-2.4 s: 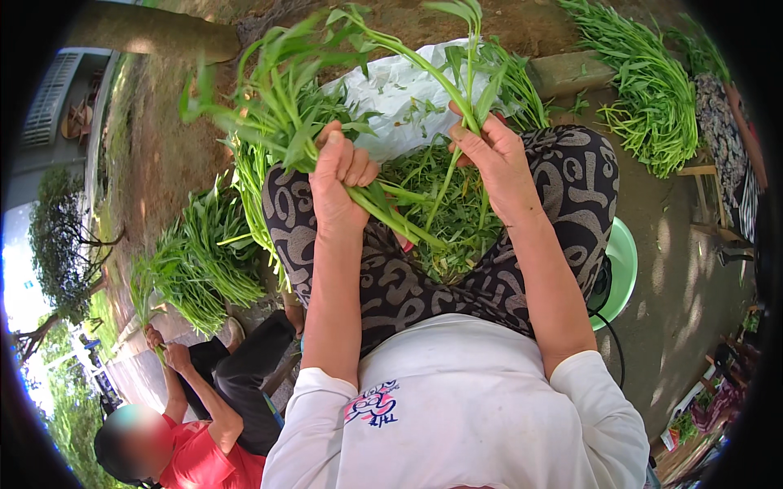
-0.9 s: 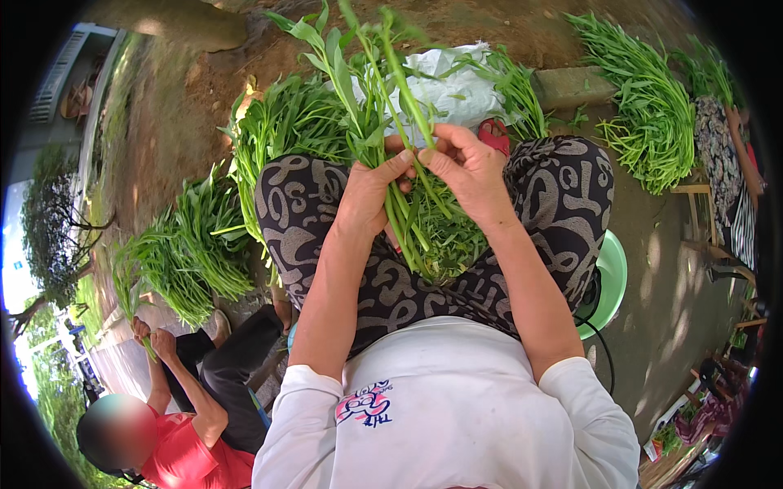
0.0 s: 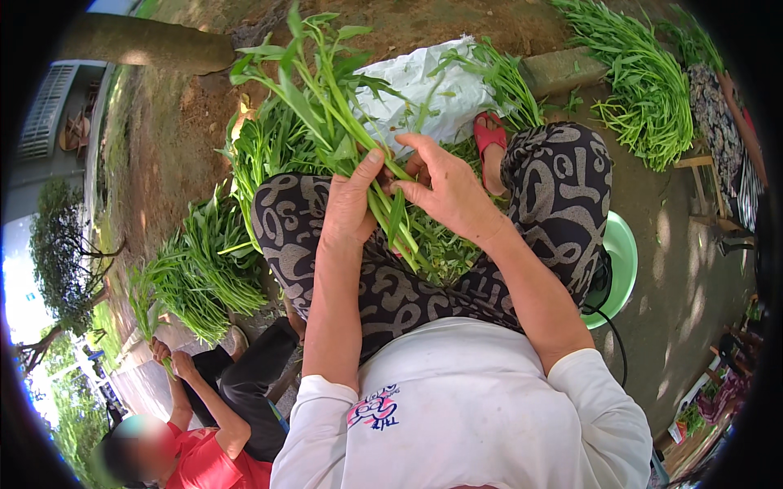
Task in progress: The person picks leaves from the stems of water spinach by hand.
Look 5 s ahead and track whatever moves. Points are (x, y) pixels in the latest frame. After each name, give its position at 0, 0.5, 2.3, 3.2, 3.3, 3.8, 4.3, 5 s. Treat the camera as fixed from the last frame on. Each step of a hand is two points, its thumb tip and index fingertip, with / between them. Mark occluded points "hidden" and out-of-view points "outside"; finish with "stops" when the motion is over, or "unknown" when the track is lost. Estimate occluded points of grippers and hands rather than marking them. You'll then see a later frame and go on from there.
bunch of water spinach: (343, 134) (263, 160) (244, 161) (257, 147) (257, 146) (252, 144) (248, 148) (254, 139)
left hand: (379, 152)/(378, 151) (280, 160)/(279, 145) (268, 151)/(263, 140) (286, 150)/(282, 133) (283, 148)/(280, 133) (269, 151)/(267, 136) (264, 151)/(262, 137) (283, 147)/(281, 131)
right hand: (402, 189)/(404, 146) (453, 163)/(447, 144) (468, 126)/(466, 128) (396, 176)/(392, 161) (400, 172)/(397, 165) (400, 173)/(395, 167) (445, 125)/(437, 123) (384, 169)/(381, 156)

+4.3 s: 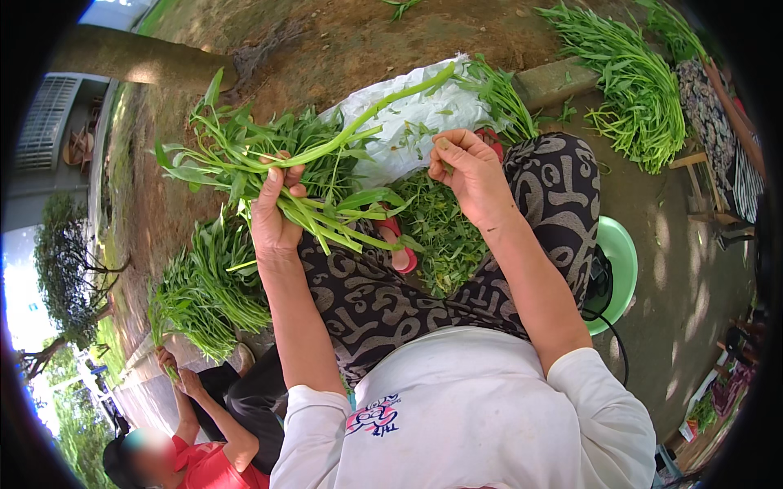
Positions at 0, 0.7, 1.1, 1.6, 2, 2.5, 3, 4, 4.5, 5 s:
bunch of water spinach: (257, 169) (263, 160) (259, 163) (262, 161) (267, 159) (275, 158) (267, 161) (286, 153) (273, 156) (266, 158)
left hand: (272, 172)/(270, 159) (291, 168)/(288, 153) (290, 168)/(286, 154) (295, 168)/(289, 153) (301, 163)/(295, 150) (316, 161)/(307, 149) (301, 157)/(294, 148) (324, 153)/(317, 143) (302, 148)/(298, 137) (294, 153)/(289, 140)
right hand: (441, 144)/(434, 142) (386, 187)/(382, 175) (406, 162)/(405, 159) (390, 172)/(385, 162) (395, 166)/(392, 161) (414, 149)/(411, 148) (442, 131)/(436, 136) (404, 144)/(399, 152) (413, 142)/(416, 130) (385, 166)/(380, 167)

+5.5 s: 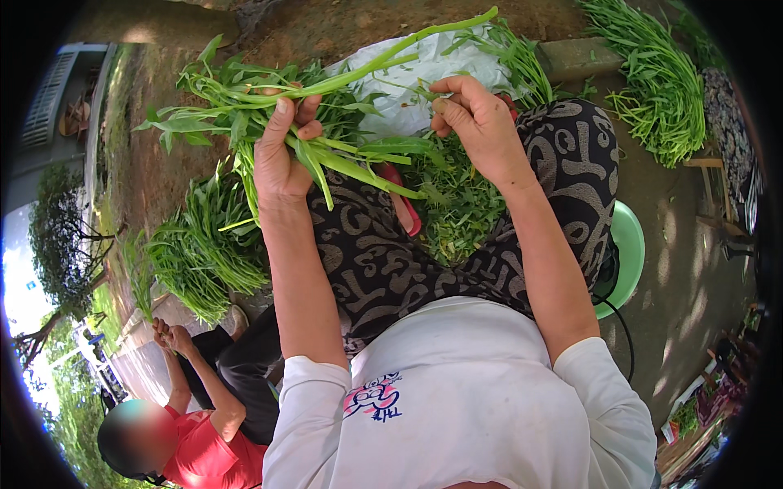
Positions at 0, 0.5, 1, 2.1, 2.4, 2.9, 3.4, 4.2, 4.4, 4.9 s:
bunch of water spinach: (259, 108) (264, 106) (270, 103) (271, 103) (281, 102) (287, 100) (289, 99) (287, 93) (301, 80) (285, 107)
left hand: (281, 104)/(280, 88) (286, 103)/(283, 89) (297, 101)/(294, 86) (300, 98)/(295, 86) (311, 98)/(307, 84) (321, 100)/(317, 85) (350, 104)/(338, 89) (349, 102)/(340, 90) (367, 103)/(363, 89) (317, 94)/(311, 81)
right hand: (438, 101)/(433, 99) (475, 80)/(469, 85) (407, 117)/(397, 103) (451, 86)/(447, 84) (418, 98)/(409, 90) (424, 100)/(414, 98) (439, 99)/(432, 100) (479, 82)/(486, 61) (408, 125)/(410, 101) (457, 85)/(448, 82)

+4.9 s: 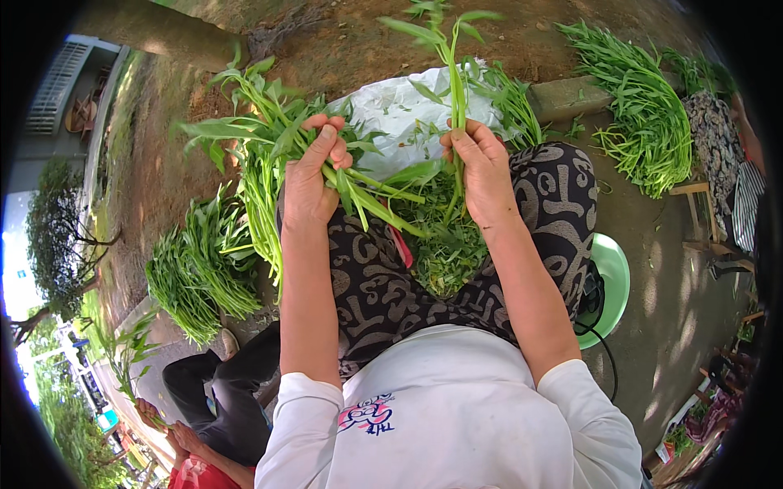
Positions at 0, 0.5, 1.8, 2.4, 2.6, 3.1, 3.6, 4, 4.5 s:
bunch of water spinach: (300, 141) (338, 129) (318, 135) (320, 135) (320, 133) (322, 134) (323, 134) (328, 137) (331, 139)
left hand: (330, 131)/(324, 119) (381, 137)/(381, 122) (353, 155)/(352, 140) (351, 153)/(351, 140) (351, 153)/(350, 139) (356, 153)/(355, 139) (358, 153)/(357, 140) (362, 155)/(361, 138) (363, 151)/(365, 139)
right hand: (454, 131)/(446, 127) (410, 157)/(411, 150) (452, 139)/(452, 126) (470, 126)/(465, 129) (470, 124)/(468, 111) (438, 141)/(437, 138) (442, 138)/(438, 121) (428, 146)/(423, 143) (419, 151)/(415, 139)

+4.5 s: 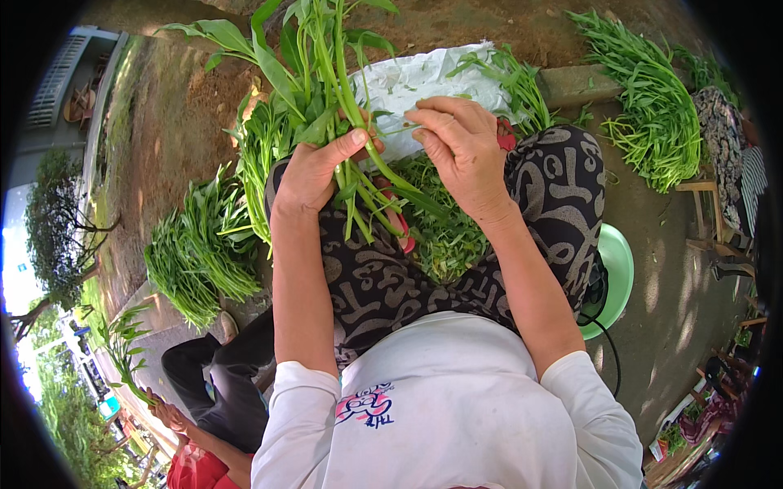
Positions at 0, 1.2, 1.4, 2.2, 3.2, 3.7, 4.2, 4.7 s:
bunch of water spinach: (330, 116) (339, 116) (342, 117) (347, 121) (274, 85) (219, 157) (239, 198) (95, 214)
left hand: (364, 129)/(366, 117) (374, 132)/(376, 116) (380, 135)/(380, 118) (384, 139)/(382, 117) (285, 49)/(289, 41) (238, 168)/(230, 158) (255, 203)/(253, 204) (113, 216)/(127, 203)
right hand: (423, 130)/(420, 117) (411, 146)/(408, 137) (409, 147)/(408, 139) (399, 153)/(402, 145) (475, 103)/(467, 104) (482, 99)/(475, 99) (487, 103)/(479, 101) (481, 111)/(478, 105)

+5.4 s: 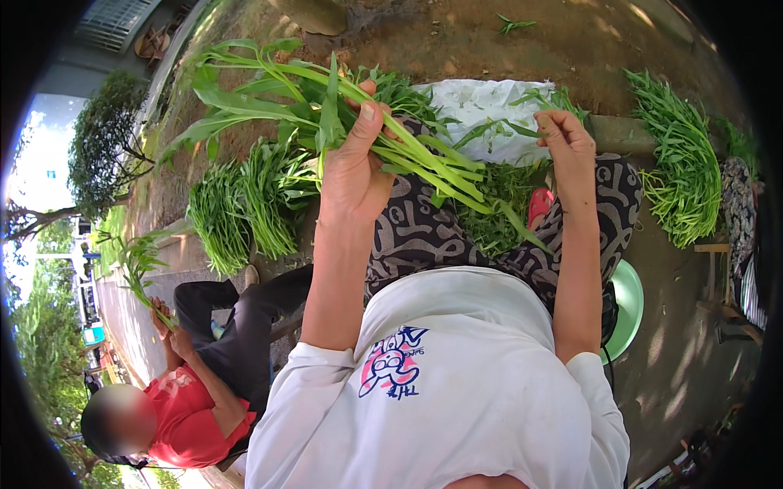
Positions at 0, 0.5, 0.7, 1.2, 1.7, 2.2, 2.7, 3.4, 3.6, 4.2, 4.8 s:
bunch of water spinach: (336, 116) (362, 122) (358, 129) (322, 184) (357, 168) (363, 139) (288, 130) (276, 157) (275, 159) (286, 159) (293, 149)
left hand: (367, 108)/(365, 87) (406, 117)/(397, 101) (404, 129)/(401, 103) (333, 163)/(334, 148) (359, 145)/(389, 126) (387, 147)/(403, 136) (301, 124)/(316, 110) (280, 153)/(290, 137) (282, 156)/(293, 141) (304, 156)/(314, 142) (308, 138)/(320, 125)
right hand: (542, 118)/(537, 119) (459, 185)/(464, 155) (458, 186)/(459, 165) (492, 165)/(492, 150) (464, 182)/(473, 161) (441, 201)/(443, 172) (467, 209)/(458, 175) (474, 194)/(472, 193) (466, 194)/(467, 195) (487, 166)/(480, 163) (431, 219)/(423, 203)

